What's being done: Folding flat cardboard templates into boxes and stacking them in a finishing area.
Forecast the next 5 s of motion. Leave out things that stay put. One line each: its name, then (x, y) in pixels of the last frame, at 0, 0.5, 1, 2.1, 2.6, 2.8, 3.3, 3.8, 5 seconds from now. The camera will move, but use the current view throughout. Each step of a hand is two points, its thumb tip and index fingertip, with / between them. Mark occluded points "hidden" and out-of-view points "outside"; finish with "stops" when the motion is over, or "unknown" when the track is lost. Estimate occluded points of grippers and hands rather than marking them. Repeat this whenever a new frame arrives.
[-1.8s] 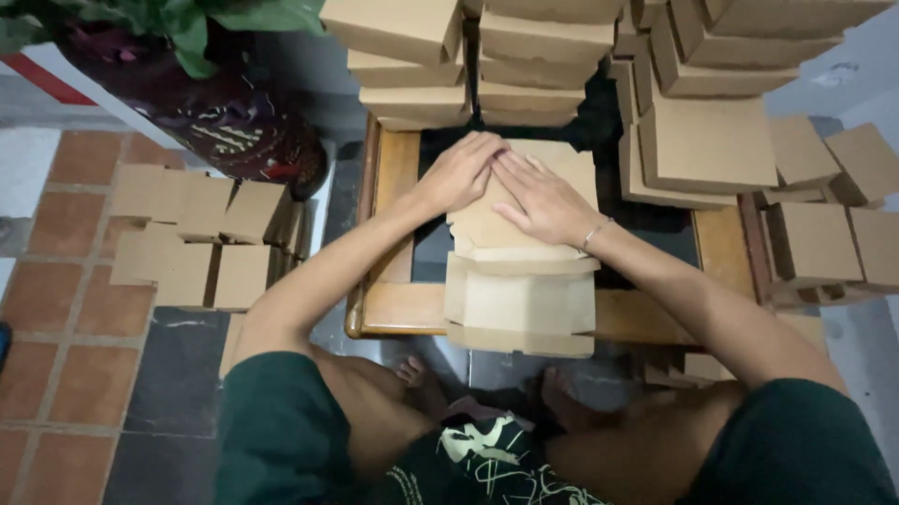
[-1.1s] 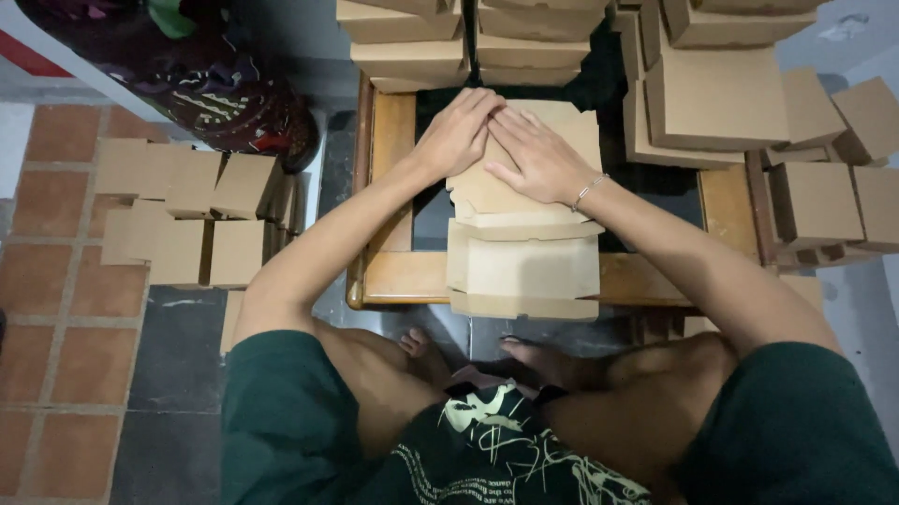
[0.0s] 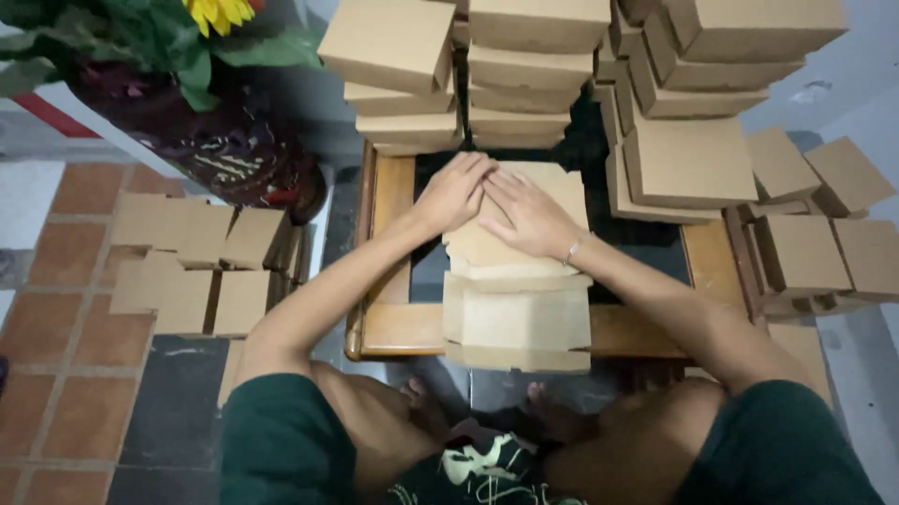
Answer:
left hand: (479, 184)/(496, 168) (495, 183)/(495, 170) (499, 194)/(497, 166) (477, 183)/(499, 163) (498, 190)/(505, 176) (512, 218)/(502, 187) (499, 267)/(506, 193) (495, 265)/(509, 200) (486, 245)/(506, 184)
right hand: (482, 223)/(481, 182) (480, 226)/(481, 188) (493, 224)/(493, 186) (480, 230)/(480, 181) (509, 227)/(513, 174) (513, 225)/(536, 170) (522, 229)/(524, 203) (509, 291)/(514, 281) (516, 273)/(515, 245)

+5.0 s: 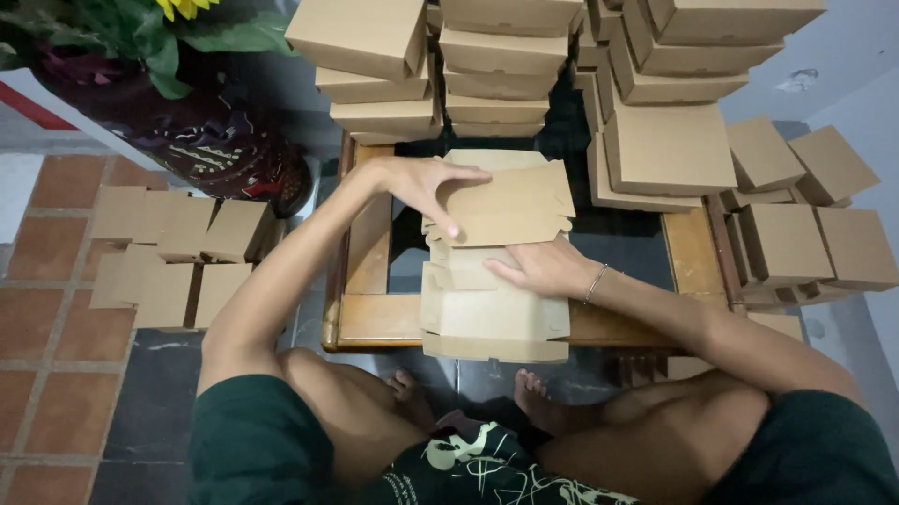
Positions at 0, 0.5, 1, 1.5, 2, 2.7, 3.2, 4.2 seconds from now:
flat brown cardboard box template: (499, 208) (498, 200) (499, 185) (498, 179) (502, 175) (507, 189) (504, 192) (499, 235)
left hand: (464, 238)/(487, 177) (457, 196)/(484, 174) (470, 163)/(464, 151) (470, 146)/(450, 123) (472, 149)/(462, 121) (462, 153)/(457, 134) (402, 99)/(467, 131) (509, 196)/(531, 195)
right hand: (500, 267)/(500, 239) (486, 262)/(481, 213) (485, 262)/(476, 212) (487, 262)/(476, 211) (491, 264)/(481, 215) (484, 256)/(483, 203) (478, 259)/(478, 208) (515, 298)/(505, 279)

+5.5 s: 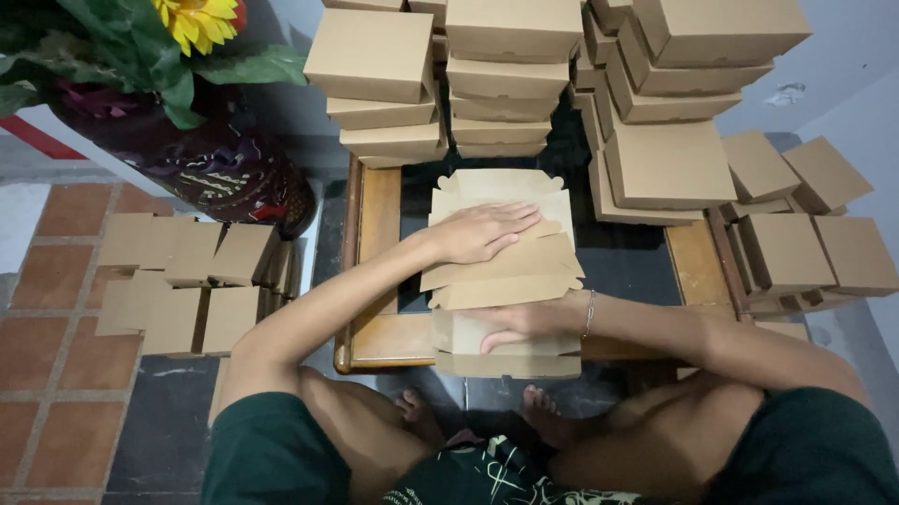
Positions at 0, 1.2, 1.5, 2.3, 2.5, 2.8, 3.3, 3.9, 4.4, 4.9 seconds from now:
left hand: (512, 236)/(539, 216) (511, 246)/(517, 230) (508, 248)/(514, 227) (478, 242)/(490, 204) (470, 242)/(476, 199) (466, 245)/(472, 202) (467, 251)/(457, 181) (467, 248)/(460, 183) (469, 247)/(464, 187) (471, 242)/(474, 198)
right hand: (496, 354)/(464, 316) (485, 274)/(480, 202) (489, 268)/(487, 201) (510, 262)/(508, 200) (515, 259)/(512, 200) (510, 258)/(505, 205) (462, 261)/(449, 208) (455, 265)/(448, 207) (495, 255)/(488, 204) (519, 249)/(515, 198)

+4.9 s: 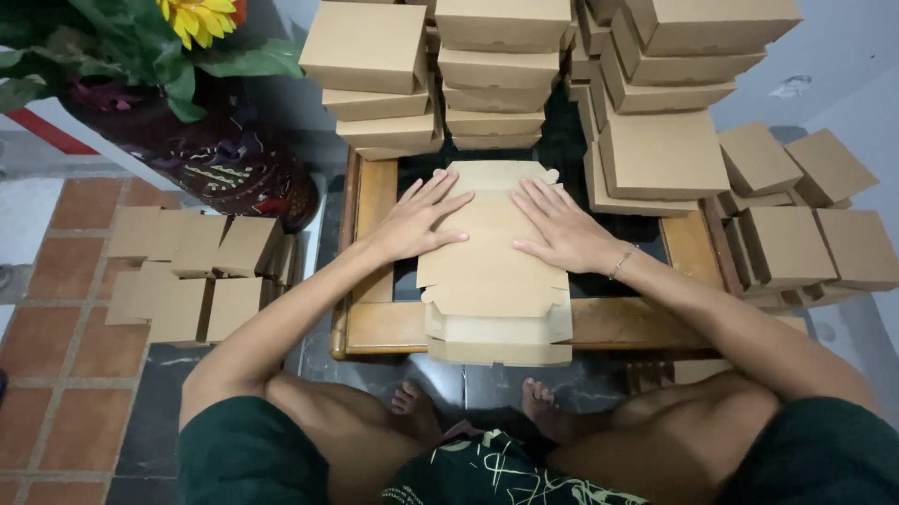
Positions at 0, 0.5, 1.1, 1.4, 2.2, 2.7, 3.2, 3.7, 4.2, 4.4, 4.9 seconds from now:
flat brown cardboard box template: (493, 252) (493, 254) (506, 244) (519, 217) (503, 277) (505, 286) (500, 291) stops
left hand: (468, 238)/(471, 194) (468, 240)/(469, 199) (473, 193)/(486, 183) (467, 174)/(480, 158) (470, 219)/(494, 204) (469, 220)/(480, 178) (448, 205)/(476, 188) (449, 202)/(466, 188) (446, 204)/(455, 203) stops
right hand: (515, 246)/(513, 195) (517, 246)/(525, 189) (622, 204)/(599, 157) (552, 255)/(564, 196) (544, 215)/(547, 193) (538, 216)/(552, 177) (526, 226)/(534, 181) (530, 218)/(531, 182) (533, 216)/(535, 192) (533, 212)/(532, 192) (541, 204)/(533, 202)

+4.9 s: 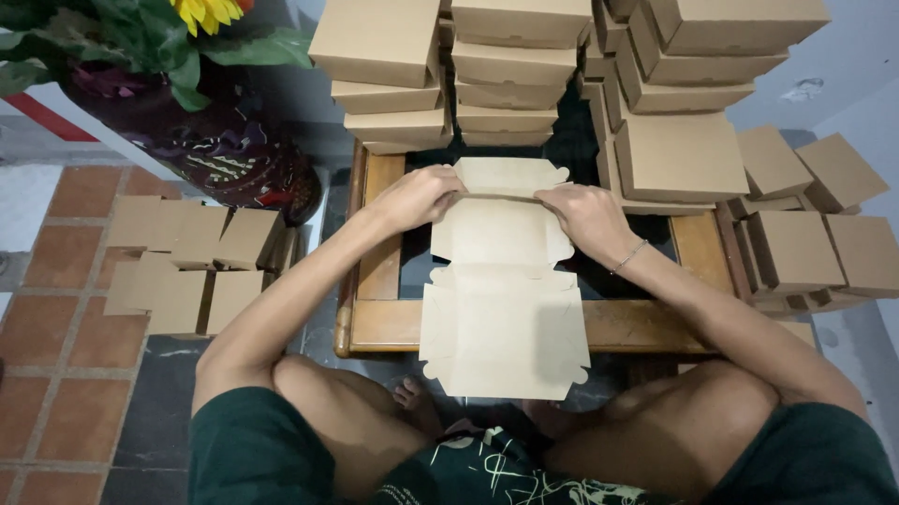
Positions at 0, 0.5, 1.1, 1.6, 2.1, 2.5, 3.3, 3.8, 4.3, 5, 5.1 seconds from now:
left hand: (450, 195)/(455, 200) (459, 204)/(458, 205) (461, 208)/(464, 204) (490, 237)/(488, 205) (528, 298)/(549, 239) (529, 306)/(553, 246) (528, 308)/(548, 255) (528, 305)/(543, 258) (528, 299)/(539, 261) (530, 290)/(542, 257) (530, 290)/(542, 256)
right hand: (546, 200)/(538, 198) (547, 202)/(535, 200) (547, 207)/(538, 205) (553, 216)/(540, 207) (558, 218)/(548, 212) (554, 216)/(540, 207) (526, 215)/(500, 209) (492, 211)/(474, 207) (473, 207)/(448, 202) (491, 208)/(467, 203) (494, 208)/(472, 203)

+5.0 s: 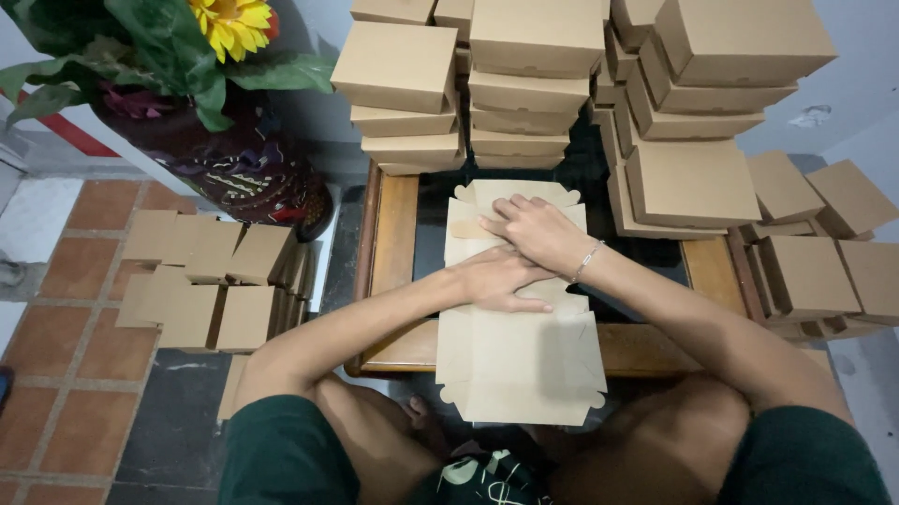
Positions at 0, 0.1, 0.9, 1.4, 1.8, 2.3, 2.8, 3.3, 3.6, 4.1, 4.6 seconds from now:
flat brown cardboard box template: (517, 314) (517, 314) (517, 313) (514, 311) (516, 309) (497, 306) (502, 305) (558, 266) (586, 304) (581, 302) (575, 307)
left hand: (547, 310)/(558, 276) (546, 309)/(558, 275) (550, 305)/(567, 266) (543, 302)/(564, 265) (529, 273)/(538, 224) (502, 253)/(509, 220) (472, 214)/(472, 219) (448, 218)/(453, 218) (472, 292)/(457, 297) (475, 312)/(454, 288) (456, 363)/(465, 325)
right hand: (507, 227)/(483, 221) (510, 227)/(488, 221) (552, 233)/(539, 229) (563, 229)/(554, 229) (570, 239)/(559, 220) (559, 252)/(543, 230) (562, 255)/(575, 218) (632, 237)/(638, 212) (632, 236)/(637, 195) (527, 340)/(532, 328) (502, 345)/(495, 332)

